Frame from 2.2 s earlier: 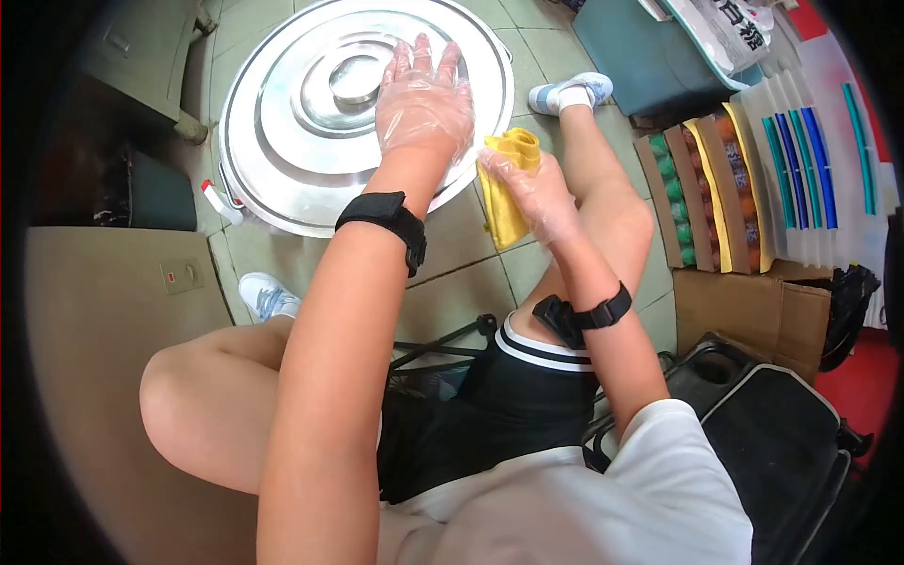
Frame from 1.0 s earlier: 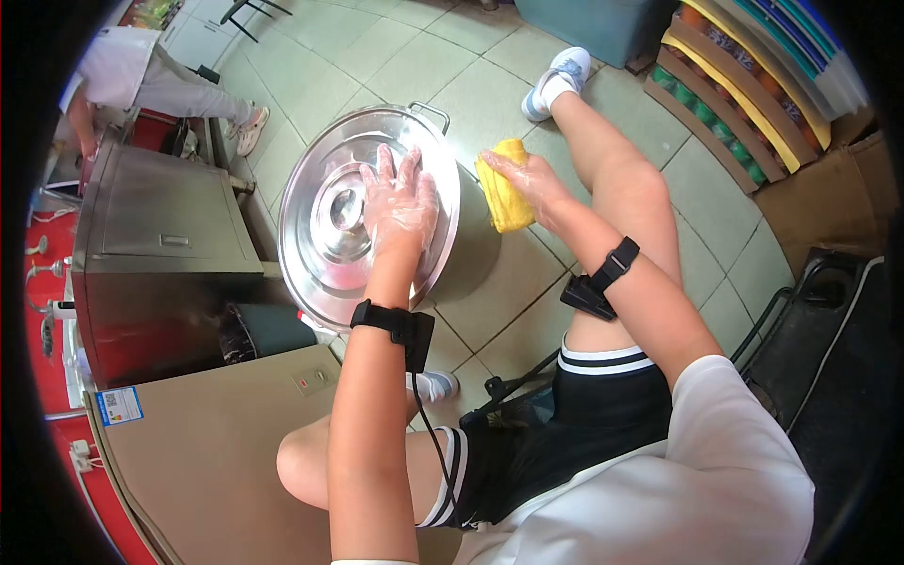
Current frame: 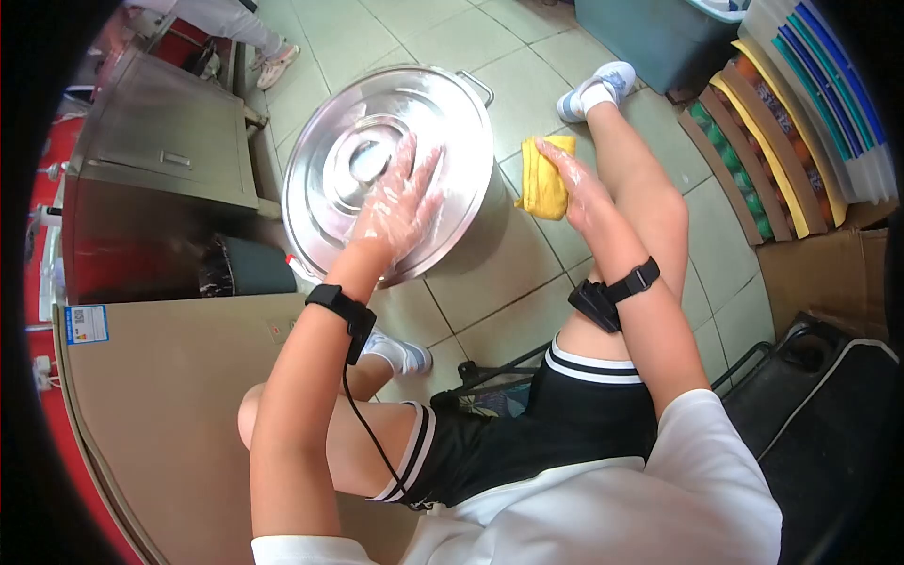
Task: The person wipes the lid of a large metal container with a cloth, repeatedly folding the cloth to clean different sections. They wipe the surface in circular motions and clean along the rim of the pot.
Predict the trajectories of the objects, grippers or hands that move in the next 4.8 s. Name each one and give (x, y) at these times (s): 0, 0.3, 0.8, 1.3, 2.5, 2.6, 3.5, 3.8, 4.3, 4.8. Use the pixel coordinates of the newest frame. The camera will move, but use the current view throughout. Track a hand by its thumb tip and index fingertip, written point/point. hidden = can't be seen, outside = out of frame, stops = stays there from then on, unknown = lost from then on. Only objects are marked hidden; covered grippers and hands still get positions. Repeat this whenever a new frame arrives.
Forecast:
folded yellow cloth: (545, 177) (538, 169) (543, 166) (538, 169) (538, 168) (538, 168) (526, 170) (490, 202) (499, 177) (492, 204)
left hand: (436, 196)/(437, 147) (441, 181)/(425, 139) (449, 137)/(429, 106) (387, 149)/(373, 129) (383, 157)/(368, 137) (388, 155)/(372, 138) unknown
right hand: (539, 139)/(533, 151) (538, 134)/(526, 144) (548, 134)/(537, 137) (536, 137)/(528, 140) (535, 136)/(526, 143) (535, 135)/(527, 143) (511, 142)/(512, 137) (462, 191)/(474, 183) (468, 174)/(487, 159) (464, 207)/(475, 185)

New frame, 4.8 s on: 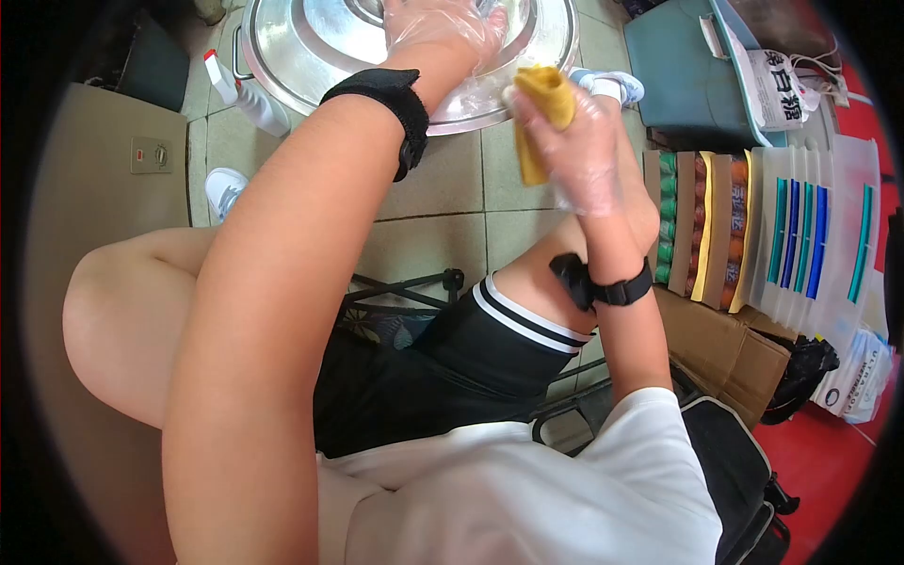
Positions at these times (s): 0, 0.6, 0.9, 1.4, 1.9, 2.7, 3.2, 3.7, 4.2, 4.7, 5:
folded yellow cloth: (541, 117) (545, 109) (560, 95) (559, 93) (562, 89) (567, 91) (560, 86) (555, 91) (553, 92) (568, 83) (529, 116)
right hand: (516, 99)/(530, 86) (524, 91)/(537, 80) (541, 74)/(562, 72) (538, 73)/(552, 67) (543, 69)/(562, 70) (545, 71)/(568, 74) (536, 73)/(562, 67) (536, 77)/(567, 77) (529, 78)/(554, 76) (545, 62)/(572, 70) (506, 98)/(524, 95)

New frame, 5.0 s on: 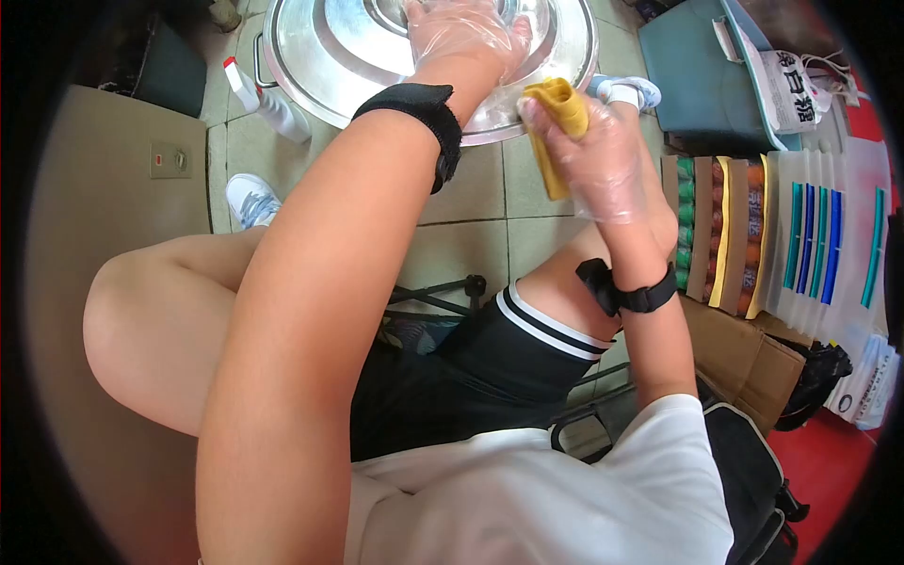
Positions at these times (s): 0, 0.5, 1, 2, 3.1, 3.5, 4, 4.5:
folded yellow cloth: (552, 127) (599, 78) (585, 105) (598, 101) (562, 140) (604, 76) (538, 135) (594, 125)
right hand: (530, 109)/(546, 106) (580, 52)/(598, 63) (566, 75)/(571, 81) (590, 58)/(584, 71) (545, 108)/(547, 116) (592, 44)/(607, 66) (523, 108)/(542, 116) (609, 89)/(587, 97)

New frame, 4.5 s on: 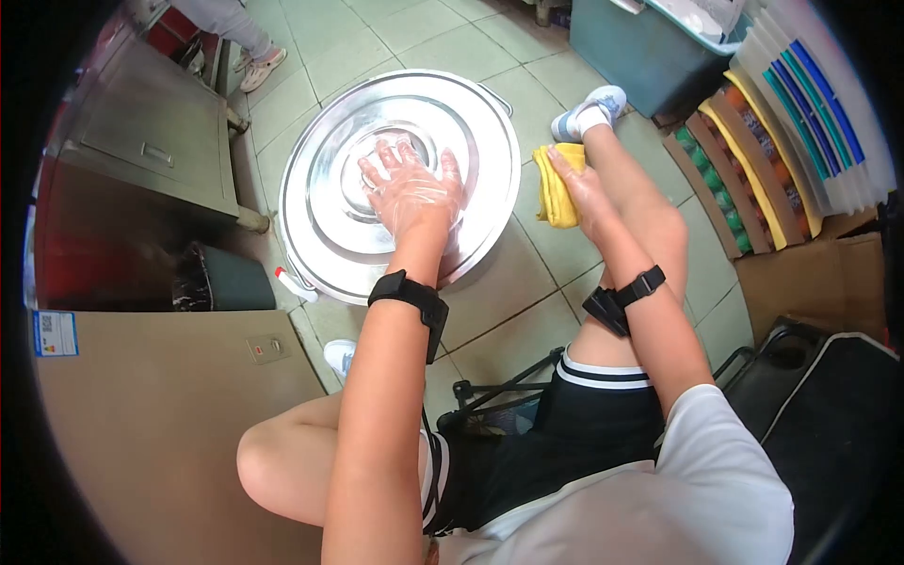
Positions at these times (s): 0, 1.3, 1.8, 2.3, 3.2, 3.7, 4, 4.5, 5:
folded yellow cloth: (559, 184) (556, 163) (566, 140) (464, 75) (474, 147) (476, 168) (544, 108) (548, 117) (516, 117)
left hand: (445, 155)/(398, 139) (441, 157)/(400, 139) (440, 153)/(396, 141) (440, 155)/(399, 140) (418, 174)/(410, 148) unknown
right hand: (548, 148)/(542, 163) (581, 139)/(551, 137) (562, 154)/(555, 139) (468, 103)/(476, 74) (514, 140)/(496, 126) (479, 205)/(478, 180) (545, 123)/(533, 120) (541, 134)/(536, 128) (498, 155)/(511, 120)

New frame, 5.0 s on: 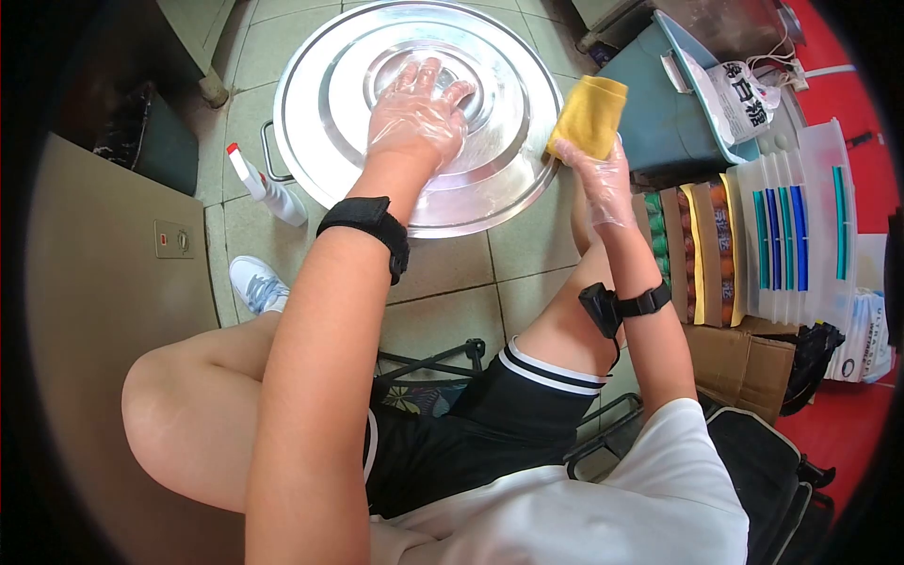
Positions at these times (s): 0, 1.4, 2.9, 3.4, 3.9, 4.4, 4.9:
folded yellow cloth: (589, 119) (600, 95) (592, 89) (570, 82) (576, 85) (570, 83) (576, 103)
right hand: (558, 140)/(577, 117) (577, 101)/(596, 81) (571, 95)/(586, 81) (544, 94)/(565, 79) (548, 93)/(560, 88) (551, 89)/(568, 96) (553, 115)/(572, 124)

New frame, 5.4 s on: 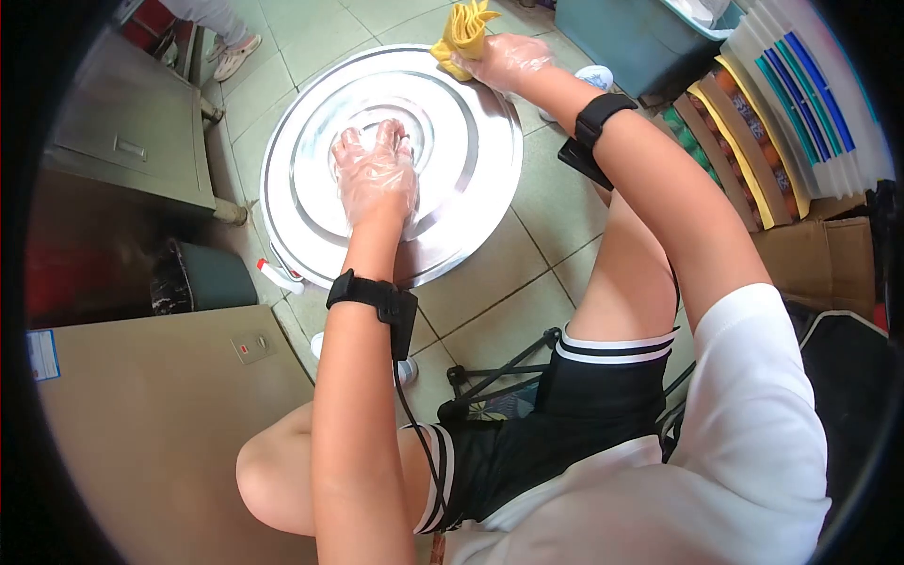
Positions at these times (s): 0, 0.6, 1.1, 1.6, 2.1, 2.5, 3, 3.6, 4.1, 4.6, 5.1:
folded yellow cloth: (462, 37) (495, 108) (412, 36) (453, 53) (474, 152) (608, 125) (589, 132) (589, 140) (598, 141) (568, 151) (485, 131)
right hand: (451, 62)/(483, 56) (495, 143)/(523, 139) (425, 65)/(444, 58) (466, 91)/(476, 88) (475, 192)/(502, 187) (587, 129)/(595, 109) (596, 149)/(564, 121) (614, 129)/(575, 113) (631, 123)/(575, 117) (565, 130)/(562, 129) (475, 145)/(501, 129)

